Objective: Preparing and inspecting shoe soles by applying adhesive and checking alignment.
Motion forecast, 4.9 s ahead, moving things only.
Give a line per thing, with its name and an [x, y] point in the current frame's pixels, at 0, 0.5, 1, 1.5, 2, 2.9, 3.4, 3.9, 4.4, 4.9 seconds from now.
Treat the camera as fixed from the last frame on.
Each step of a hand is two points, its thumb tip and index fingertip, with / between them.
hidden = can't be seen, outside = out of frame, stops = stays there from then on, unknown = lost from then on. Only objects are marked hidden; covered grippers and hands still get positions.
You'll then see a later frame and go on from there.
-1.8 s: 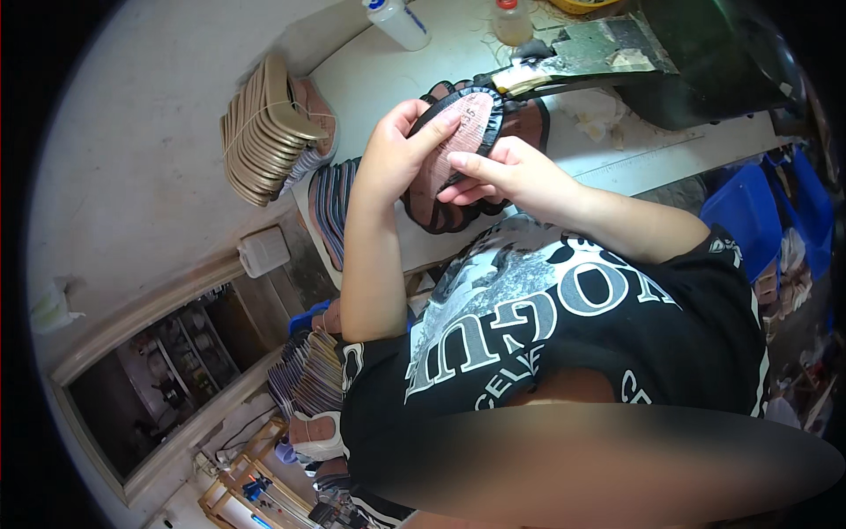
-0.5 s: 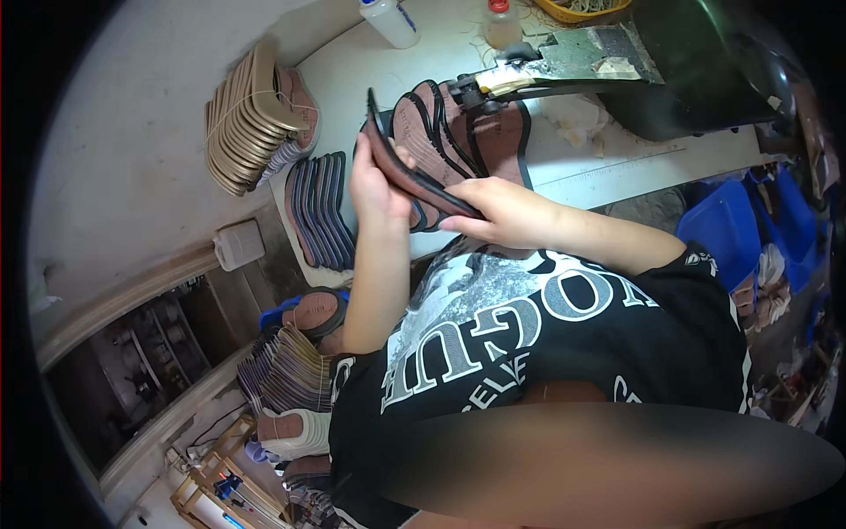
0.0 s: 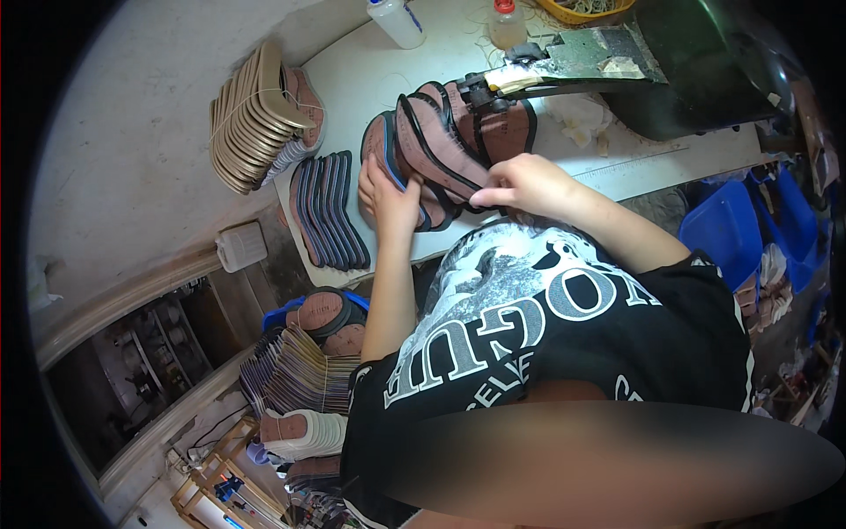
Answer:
pink shoe sole with black folded edging: [439, 152] [456, 125] stops
pink shoe sole with dark edging: [506, 132] [521, 151] [531, 164] [503, 182] [496, 158] [475, 121] [474, 111] [500, 110] [517, 89] [489, 69]
left hand: [414, 176]/[371, 158] [445, 159]/[395, 139] [412, 189]/[387, 153] [451, 134]/[466, 111] [455, 124]/[464, 106] [427, 78]/[437, 67] [439, 85]/[429, 61] [448, 71]/[438, 71] [464, 50]/[461, 49] [444, 32]/[433, 39]
right hand: [478, 200]/[509, 195] [526, 176]/[537, 162] [594, 216]/[594, 194] [497, 147]/[468, 152] [493, 154]/[507, 176] [535, 122]/[503, 158] [489, 119]/[491, 147] [506, 91]/[500, 112] [545, 142]/[532, 156] [516, 109]/[499, 123]

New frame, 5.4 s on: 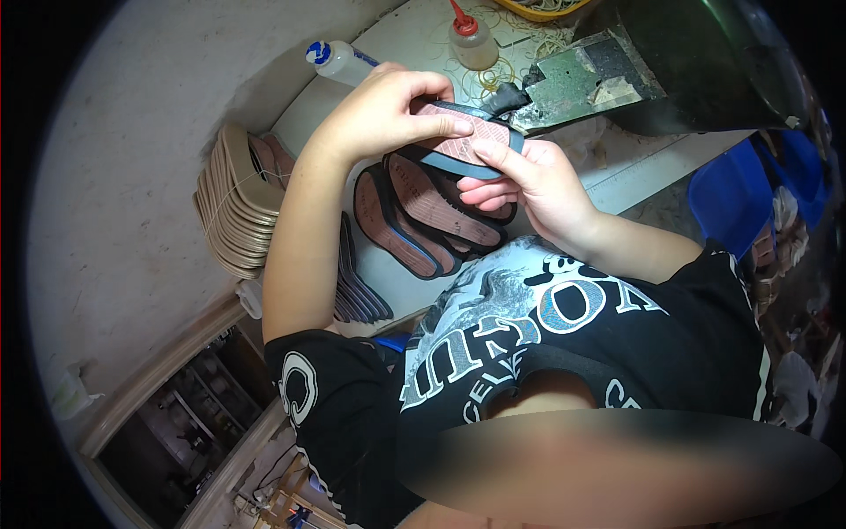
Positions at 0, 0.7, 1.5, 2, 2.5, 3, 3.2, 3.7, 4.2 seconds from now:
pink shoe sole with dark edging: [463, 138] [446, 199] [492, 164] [474, 148] [462, 140] [456, 160] [448, 155] [438, 146] [437, 138]
left hand: [463, 130]/[441, 112] [467, 135]/[457, 157] [449, 95]/[430, 133] [471, 130]/[451, 121] [458, 126]/[451, 95] [449, 146]/[424, 144] [444, 139]/[422, 138] [431, 125]/[413, 125] [434, 115]/[414, 113]
right hand: [485, 143]/[466, 160] [494, 134]/[482, 162] [520, 208]/[507, 207] [491, 193]/[479, 199] [488, 156]/[470, 175] [490, 143]/[466, 149] [482, 143]/[459, 153] [470, 133]/[448, 143] [474, 130]/[450, 136]

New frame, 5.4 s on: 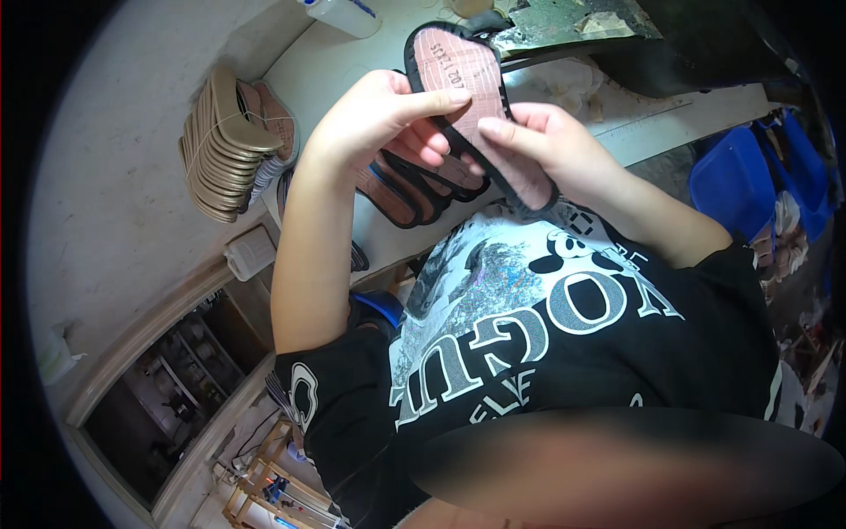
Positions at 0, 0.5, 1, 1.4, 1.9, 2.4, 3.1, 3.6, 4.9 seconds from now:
pink shoe sole with dark edging: [476, 112] [480, 94] [432, 95] [378, 152] [371, 171] [377, 166] [377, 163] [379, 173] [472, 89]
left hand: [465, 86]/[445, 126] [452, 65]/[421, 108] [375, 55]/[402, 59] [329, 128]/[380, 85] [346, 182]/[399, 113] [402, 188]/[430, 124] [392, 173]/[423, 122] [451, 173]/[441, 121] [441, 40]/[404, 45]
right hand: [486, 122]/[473, 142] [536, 126]/[523, 147] [477, 131]/[482, 162] [469, 183]/[473, 165] [462, 159]/[446, 137] [464, 163]/[477, 147] [466, 153]/[462, 134] [483, 147]/[486, 134] [515, 150]/[513, 169]

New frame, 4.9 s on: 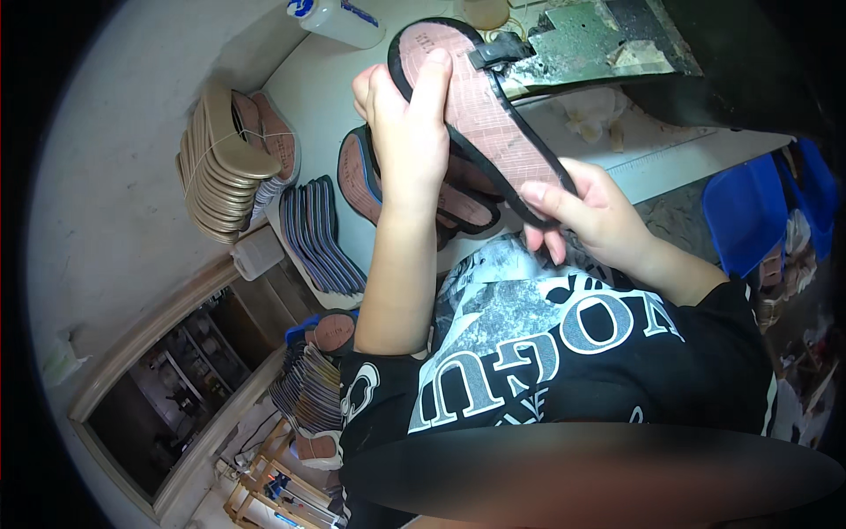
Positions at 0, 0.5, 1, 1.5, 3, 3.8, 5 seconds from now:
pink shoe sole with dark edging: [478, 116] [397, 157] [356, 189] [421, 163] [427, 134] stops
pink shoe sole with blue-gray edging: [357, 179] [357, 179] [357, 179] [357, 179] [308, 239] [481, 181] [387, 178]
left hand: [443, 60]/[404, 62] [369, 141]/[375, 108] [343, 192]/[323, 158] [384, 200]/[352, 196] [295, 249]/[279, 250] [432, 129]/[451, 94] [324, 151]/[342, 124]
right hand: [525, 192]/[521, 209] [466, 253]/[465, 237] [440, 259]/[417, 235] [454, 226]/[487, 236] [441, 263]/[442, 226] [502, 174]/[472, 128] [636, 190]/[631, 201]

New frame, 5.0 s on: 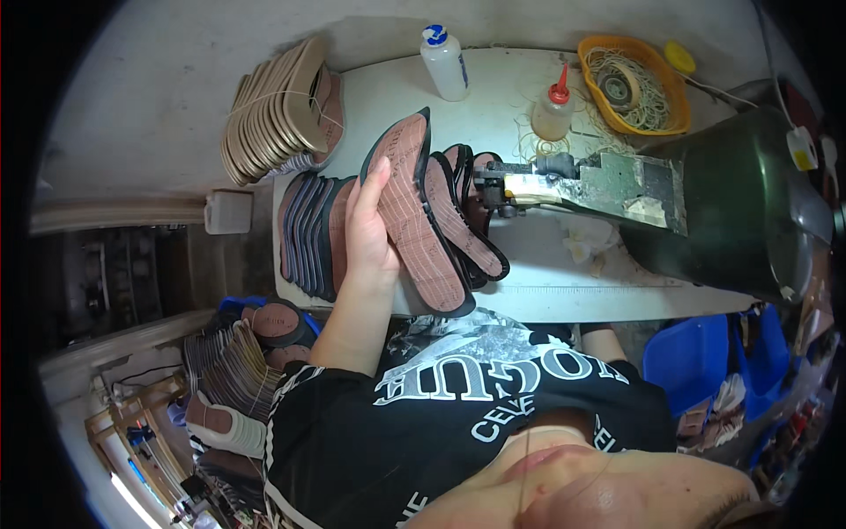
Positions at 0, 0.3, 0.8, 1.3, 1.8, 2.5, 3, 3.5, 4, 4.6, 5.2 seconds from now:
pink shoe sole with blue-gray edging: [414, 214] [369, 220] [428, 199] [479, 207] [507, 207] [514, 195] [472, 224] [464, 222] [441, 208] stops
left hand: [375, 166]/[399, 155] [342, 189]/[341, 166] [400, 162]/[402, 138] [457, 149]/[467, 138] [500, 139]/[489, 134] [497, 127]/[502, 131] [437, 182]/[475, 166] [474, 231]/[475, 188] [484, 252]/[479, 214] [488, 252]/[481, 213] [482, 249]/[473, 205]
right hand: [585, 319]/[577, 327] [598, 315]/[592, 323] [583, 321]/[579, 330] [577, 316]/[561, 312] [533, 267]/[509, 260] [528, 263]/[501, 258] [505, 331]/[492, 334] [524, 273]/[532, 251] [516, 255]/[532, 255] [505, 250]/[523, 244] [513, 249]/[524, 249]

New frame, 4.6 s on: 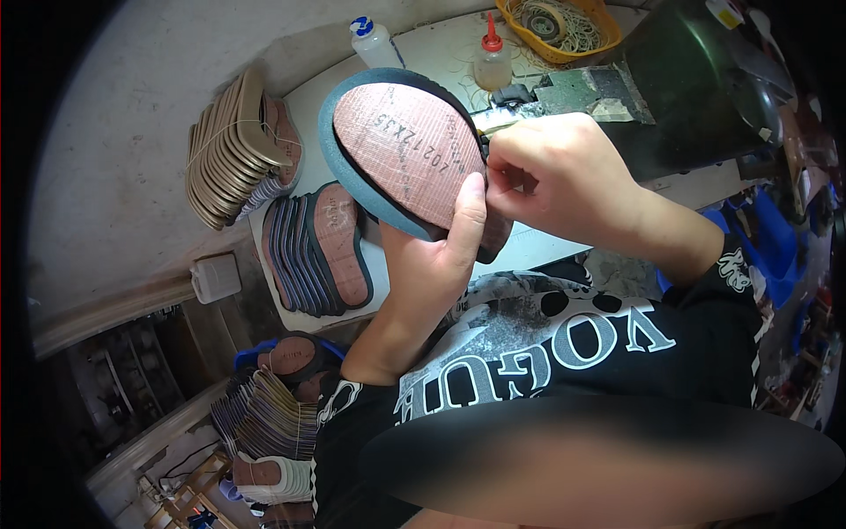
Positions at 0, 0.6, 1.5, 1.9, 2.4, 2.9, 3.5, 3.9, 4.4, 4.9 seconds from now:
pink shoe sole with blue-gray edging: [415, 164] [418, 162] [431, 170] [426, 164] [458, 202] [434, 169] [470, 217] [472, 222] [473, 217] [454, 159]
left hand: [478, 188]/[458, 154] [473, 178]/[449, 142] [464, 177]/[440, 139] [490, 195]/[477, 170] [455, 183]/[445, 146] [475, 191]/[456, 150] [461, 175]/[469, 141] [456, 171]/[481, 138] [449, 160]/[474, 127] [471, 160]/[443, 122]
right hand: [494, 182]/[508, 172] [501, 175]/[511, 173] [499, 184]/[503, 172] [505, 191]/[524, 182] [503, 179]/[506, 183] [506, 200]/[525, 196] [525, 212]/[523, 192] [525, 222]/[522, 199] [521, 209]/[532, 198] [509, 178]/[506, 164]

